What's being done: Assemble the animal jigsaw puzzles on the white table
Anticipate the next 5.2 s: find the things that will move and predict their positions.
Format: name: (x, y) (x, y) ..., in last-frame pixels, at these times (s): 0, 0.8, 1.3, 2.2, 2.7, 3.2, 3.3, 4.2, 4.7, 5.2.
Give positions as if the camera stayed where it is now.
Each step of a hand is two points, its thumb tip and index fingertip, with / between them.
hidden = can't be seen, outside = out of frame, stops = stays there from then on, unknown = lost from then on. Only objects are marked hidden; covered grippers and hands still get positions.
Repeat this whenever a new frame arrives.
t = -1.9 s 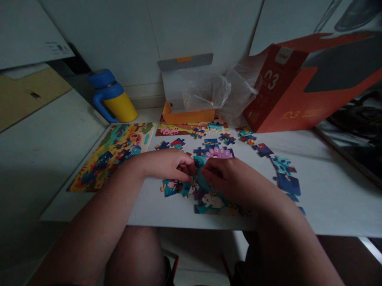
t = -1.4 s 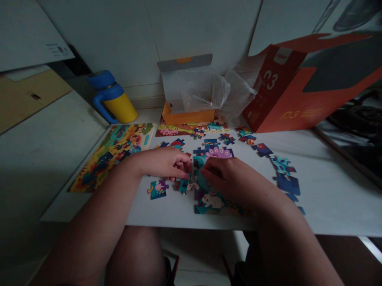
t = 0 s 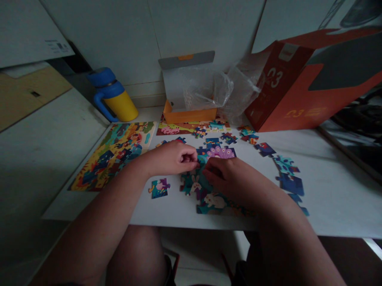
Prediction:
teal puzzle piece with pink flower: (159, 188) (151, 199) (155, 221) (186, 202) stops
left hand: (196, 167)/(191, 168) (187, 139)/(179, 145) (187, 141)/(178, 147) (186, 144)/(179, 148) (186, 144)/(179, 149) (186, 145)/(179, 149) stops
right hand: (207, 172)/(210, 179) (154, 208)/(153, 205) (157, 217)/(159, 217) (193, 215)/(186, 196) (197, 218)/(194, 204) (199, 216)/(193, 205) (199, 215)/(192, 206) (203, 208)/(195, 199) (196, 213)/(194, 201) (198, 213)/(193, 203)

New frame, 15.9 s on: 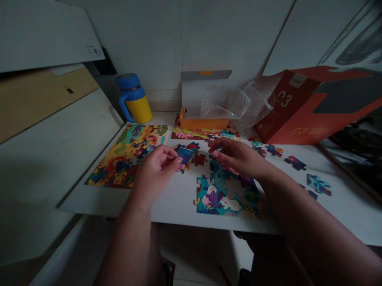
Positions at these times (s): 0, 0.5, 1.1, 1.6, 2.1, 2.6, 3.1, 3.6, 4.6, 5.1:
blue puzzle piece with light stripe: (184, 155) (233, 146) (239, 147) (236, 150) (238, 149) (238, 149) (236, 150) (236, 150) hidden hidden
blue and teal patterned puzzle piece: (97, 176) (97, 176) (97, 176) (97, 176) (100, 174) (94, 172) (185, 186) (192, 198) (198, 189) (200, 167)
left hand: (182, 159)/(175, 157) (204, 171)/(204, 172) (205, 177)/(206, 179) (201, 177)/(201, 181) (105, 174)/(94, 176) (103, 174)/(98, 171) (185, 185)/(186, 179) (191, 192)/(190, 195) (193, 183)/(194, 184) (195, 169)/(193, 163)
right hand: (211, 154)/(209, 150) (234, 142)/(229, 141) (240, 148)/(233, 144) (236, 151)/(232, 147) (236, 151)/(233, 148) (234, 150)/(232, 148) (233, 148)/(233, 149) (233, 147)/(233, 148) (234, 147)/(233, 150) (233, 145)/(231, 145)

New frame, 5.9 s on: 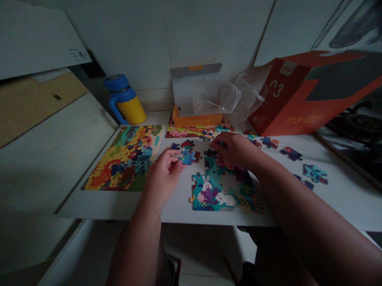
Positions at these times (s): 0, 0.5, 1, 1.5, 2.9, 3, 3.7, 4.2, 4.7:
blue and teal patterned puzzle piece: (187, 157) (189, 157) (186, 167) (193, 174) hidden hidden hidden hidden hidden
dark teal puzzle piece: hidden hidden hidden hidden (227, 131) (228, 131) (226, 133) (217, 144) (218, 143)
left hand: (183, 161)/(180, 155) (183, 161)/(182, 155) (180, 162)/(191, 159) (191, 166)/(191, 154) (191, 170)/(196, 165) (190, 169)/(195, 164) (186, 167)/(191, 162) (187, 167)/(192, 162) (186, 166)/(187, 167)
right hand: (213, 145)/(212, 147) (208, 151)/(206, 153) (204, 155)/(201, 158) (205, 148)/(207, 152) (230, 132)/(232, 128) (230, 133)/(231, 128) (219, 133)/(217, 132) (209, 145)/(204, 141) (212, 143)/(208, 141)

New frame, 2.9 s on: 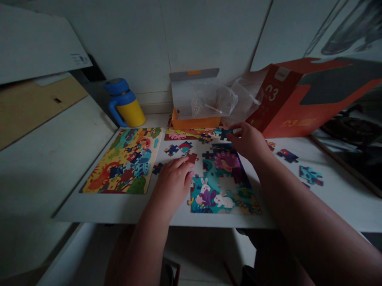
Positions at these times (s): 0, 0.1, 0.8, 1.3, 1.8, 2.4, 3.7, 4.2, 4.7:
dark teal puzzle piece: (226, 133) (226, 134) (225, 136) (215, 146) (217, 146) hidden hidden hidden hidden
dark puzzle piece with orange markings: (205, 138) (205, 138) (205, 138) (205, 138) (207, 138) (213, 139) (198, 157) stops
left hand: (190, 172)/(195, 167) (189, 171)/(194, 166) (185, 170)/(190, 164) (186, 170)/(191, 164) (185, 168)/(186, 169) (186, 167)/(186, 163) (195, 173)/(198, 163) (199, 174)/(201, 166) (202, 177)/(201, 167)
right hand: (228, 135)/(230, 130) (228, 135)/(229, 130) (217, 136)/(216, 134) (208, 147)/(203, 144) (210, 146)/(207, 143) (212, 144)/(208, 134) (205, 159)/(198, 160) (206, 153)/(196, 155) (201, 159)/(195, 157)

